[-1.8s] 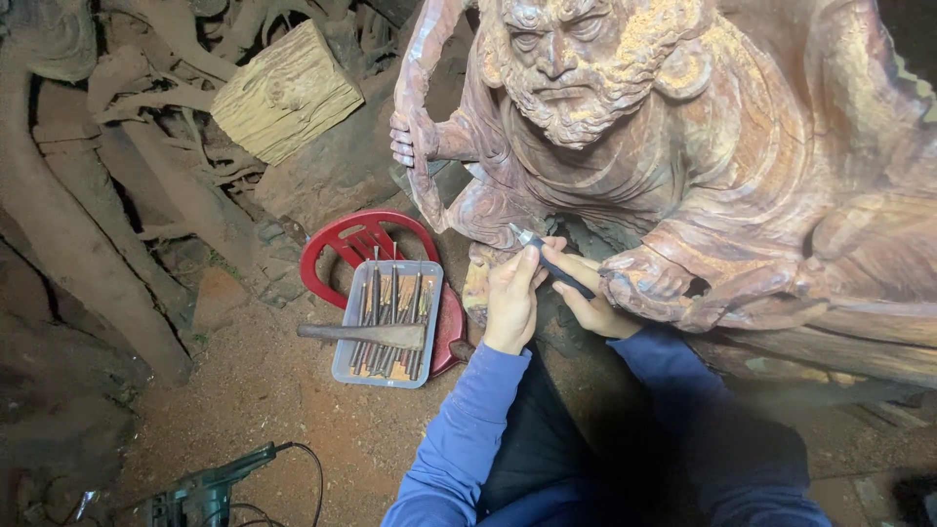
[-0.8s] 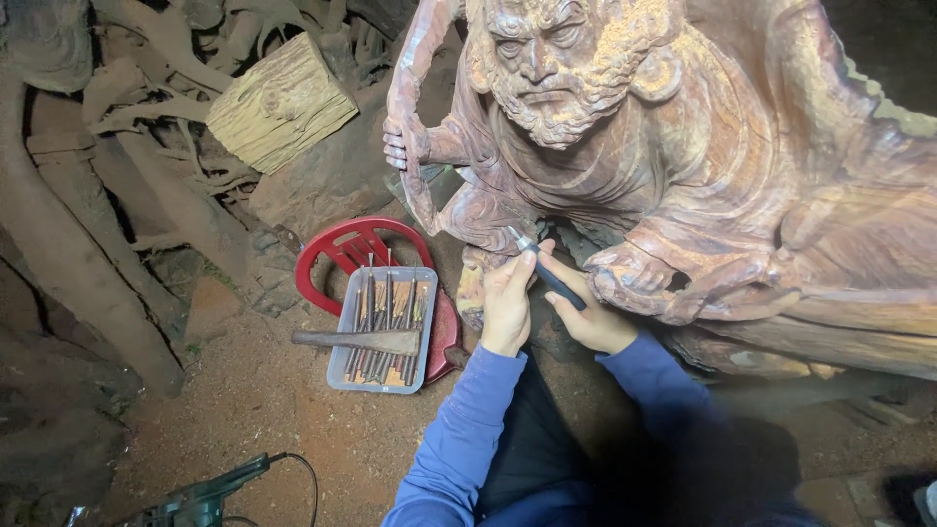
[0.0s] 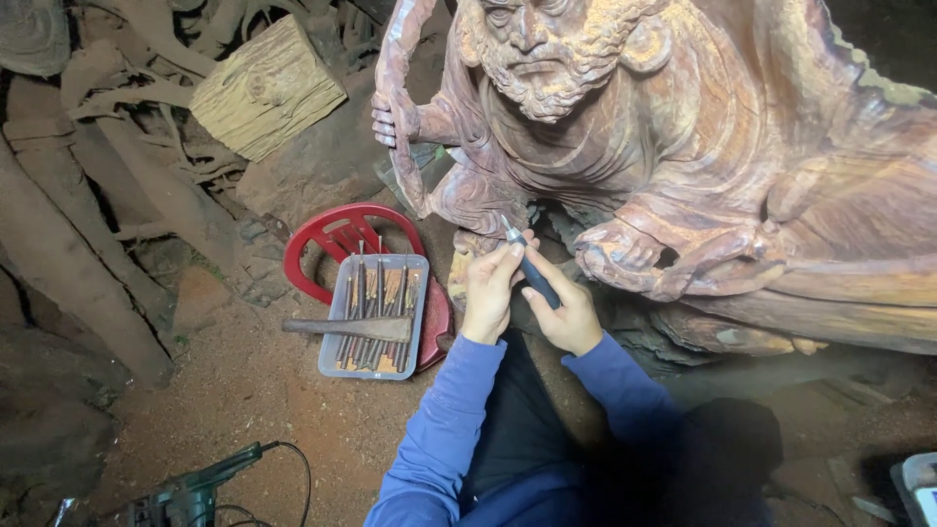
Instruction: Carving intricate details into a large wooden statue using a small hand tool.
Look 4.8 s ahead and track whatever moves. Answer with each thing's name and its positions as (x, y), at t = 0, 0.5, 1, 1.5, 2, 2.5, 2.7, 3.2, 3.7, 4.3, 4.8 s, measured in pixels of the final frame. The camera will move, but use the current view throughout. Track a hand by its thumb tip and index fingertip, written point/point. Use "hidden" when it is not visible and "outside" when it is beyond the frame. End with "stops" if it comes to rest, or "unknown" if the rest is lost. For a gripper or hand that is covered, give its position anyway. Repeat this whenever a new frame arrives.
dark handheld rotary carving tool: (531, 271) (527, 270) (528, 274) (526, 275) (530, 277) (531, 280) (536, 281) (529, 285) (540, 283) (493, 275) (476, 270)
left hand: (523, 244)/(533, 236) (515, 243)/(529, 239) (519, 244)/(532, 239) (518, 245)/(529, 240) (522, 248)/(530, 243) (522, 250)/(530, 243) (527, 250)/(535, 243) (521, 258)/(530, 250) (532, 253)/(544, 256) (475, 254)/(490, 239) (464, 246)/(480, 233)
right hand: (525, 288)/(527, 250) (519, 284)/(521, 247) (522, 286)/(525, 248) (519, 290)/(522, 250) (522, 291)/(528, 251) (522, 293)/(528, 254) (526, 294)/(535, 254) (523, 301)/(527, 262) (532, 296)/(540, 255) (492, 290)/(476, 261) (470, 290)/(451, 257)

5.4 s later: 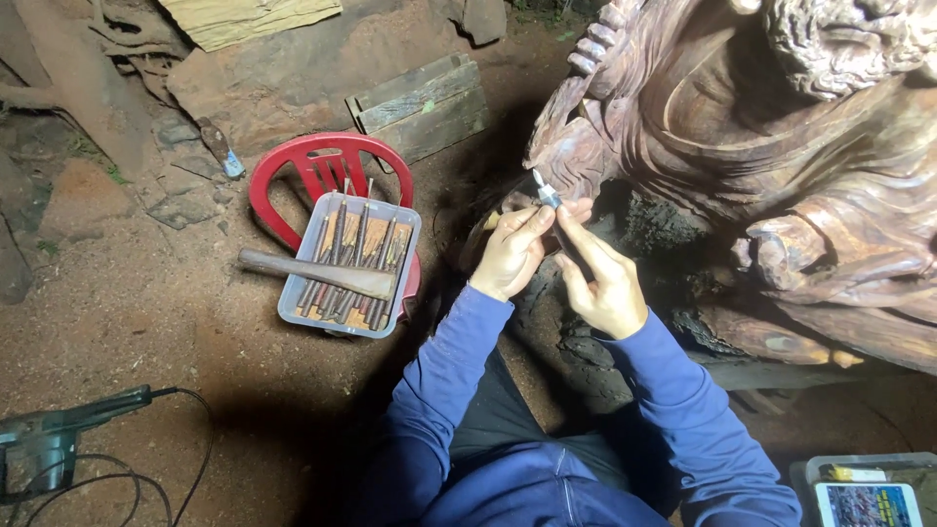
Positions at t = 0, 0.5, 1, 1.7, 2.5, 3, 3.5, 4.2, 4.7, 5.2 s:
dark handheld rotary carving tool: (567, 234) (564, 237) (575, 239) (588, 244) (555, 293) (567, 288) (557, 289) (561, 250) (535, 234) (537, 232)
left hand: (553, 206)/(576, 198) (562, 199)/(576, 223) (567, 204)/(584, 213) (564, 215)/(582, 212) (538, 281)/(550, 267) (566, 277)/(570, 266) (552, 282)/(552, 270) (578, 246)/(575, 236) (545, 221)/(551, 215) (544, 222)/(550, 216)
right hand: (559, 254)/(558, 213) (557, 256)/(558, 213) (568, 254)/(568, 211) (584, 259)/(576, 223) (555, 313)/(569, 281) (556, 314)/(576, 276) (551, 312)/(571, 279) (539, 257)/(542, 240) (509, 232)/(521, 212) (509, 231)/(516, 223)

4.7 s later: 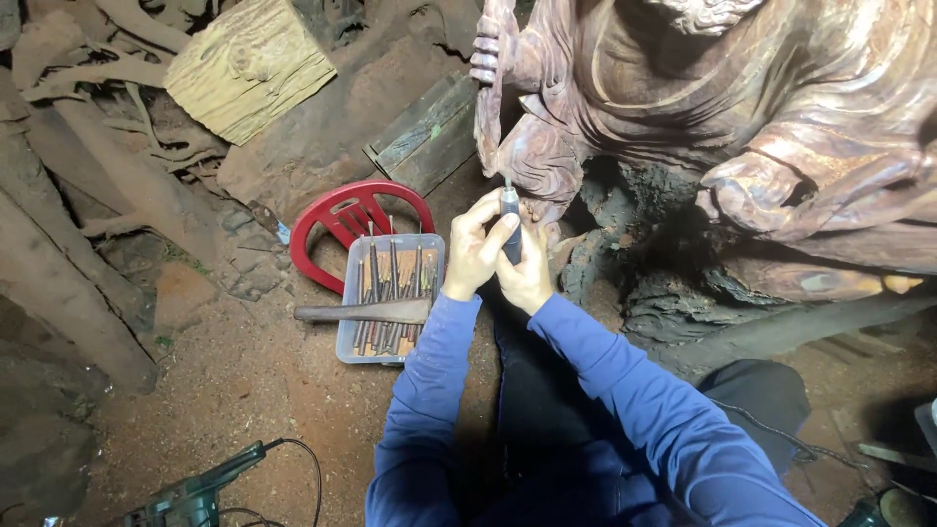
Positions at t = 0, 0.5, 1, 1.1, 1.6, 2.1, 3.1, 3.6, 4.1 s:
dark handheld rotary carving tool: (511, 231) (515, 228) (496, 222) (500, 222) (503, 224) (524, 234) (558, 215) (559, 215) (567, 208)
left hand: (515, 216)/(521, 208) (517, 217)/(522, 210) (502, 214)/(507, 206) (506, 215)/(511, 206) (511, 217)/(516, 210) (533, 226)/(530, 223) (538, 205)/(565, 186) (535, 203)/(562, 184) (544, 202)/(561, 182)
right hand: (485, 236)/(493, 214) (487, 235)/(494, 225) (476, 225)/(479, 234) (475, 224)/(477, 233) (478, 226)/(479, 240) (497, 245)/(498, 263) (566, 244)/(539, 209) (563, 241)/(532, 206) (575, 229)/(540, 204)

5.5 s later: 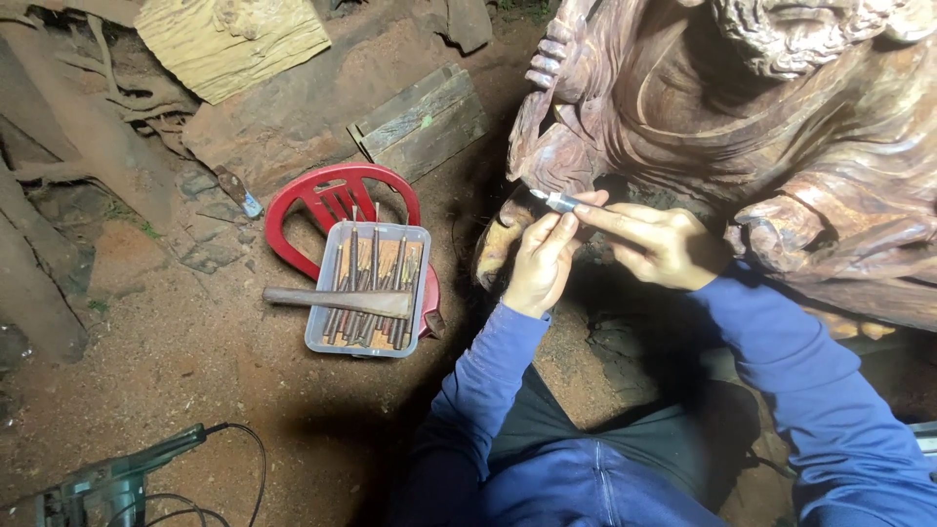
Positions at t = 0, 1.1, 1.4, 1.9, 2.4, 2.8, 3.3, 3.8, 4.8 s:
dark handheld rotary carving tool: (600, 220) (594, 294) (587, 307) (586, 256) (620, 252) (622, 232) (617, 227) (621, 228) (624, 223)
left hand: (574, 212)/(592, 195) (599, 274)/(618, 264) (597, 289)/(614, 288) (592, 230)/(605, 220) (597, 221)/(614, 205) (587, 202)/(611, 189) (583, 197)/(608, 187) (586, 200)/(608, 191) (596, 203)/(615, 195)
right hand: (607, 237)/(579, 214) (579, 313)/(599, 264) (569, 329)/(588, 279) (565, 271)/(590, 229) (611, 275)/(614, 227) (616, 253)/(604, 215) (612, 245)/(601, 208) (619, 243)/(607, 206) (630, 243)/(616, 197)

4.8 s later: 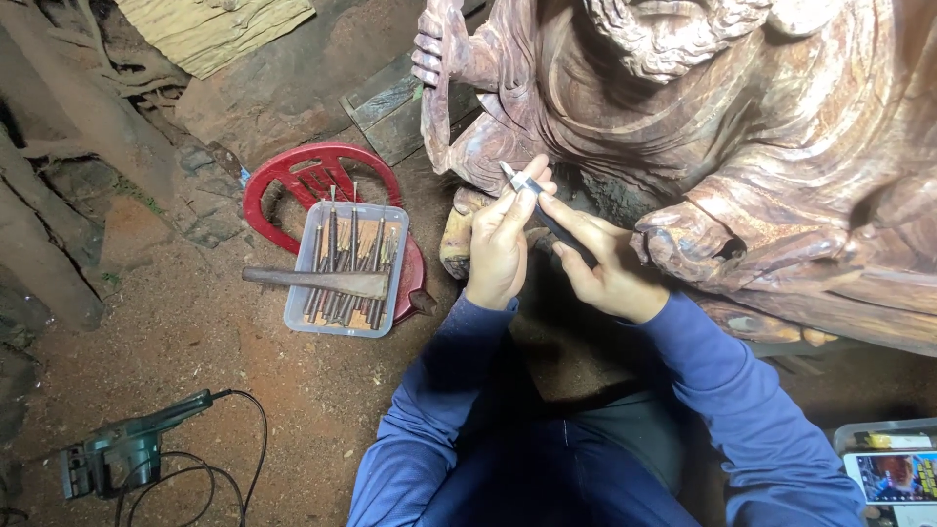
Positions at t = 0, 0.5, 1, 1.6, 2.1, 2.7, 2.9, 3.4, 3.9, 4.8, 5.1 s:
left hand: (531, 195)/(553, 186) (534, 191)/(555, 184) (536, 188)/(557, 182) (538, 186)/(561, 182) (535, 185)/(558, 176) (521, 183)/(547, 172) (522, 183)/(547, 173) (526, 182)/(550, 175) (531, 180)/(552, 168) (543, 182)/(563, 176) (534, 172)/(549, 170)
right hand: (554, 241)/(535, 193) (556, 237)/(542, 190) (554, 239)/(543, 187) (551, 238)/(544, 183) (558, 231)/(543, 189) (543, 226)/(529, 195) (544, 227)/(533, 192) (551, 225)/(537, 193) (557, 226)/(539, 184) (553, 232)/(558, 182) (530, 247)/(541, 168)

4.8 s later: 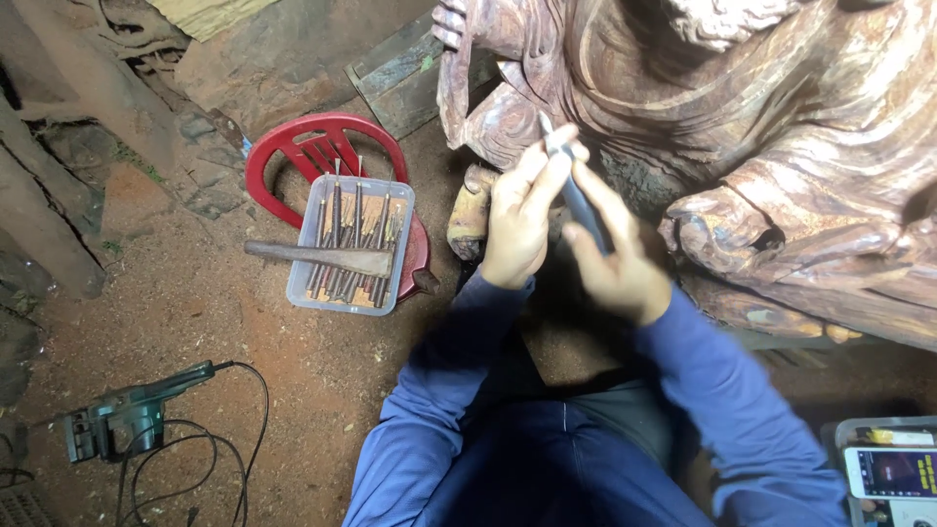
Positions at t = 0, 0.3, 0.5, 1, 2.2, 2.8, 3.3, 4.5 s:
dark handheld rotary carving tool: (580, 202) (563, 204) (557, 195) (553, 190) (550, 203) (550, 208) (555, 218) (522, 218)
left hand: (564, 166)/(585, 160) (557, 155)/(572, 154) (547, 137)/(564, 157) (539, 127)/(557, 153) (542, 147)/(555, 168) (539, 162)/(558, 151) (538, 183)/(562, 171) (518, 177)/(546, 182)
right hand: (572, 220)/(582, 167) (548, 235)/(564, 151) (548, 225)/(556, 145) (546, 220)/(550, 138) (541, 234)/(547, 152) (542, 241)/(544, 162) (550, 244)/(555, 187) (508, 234)/(524, 187)

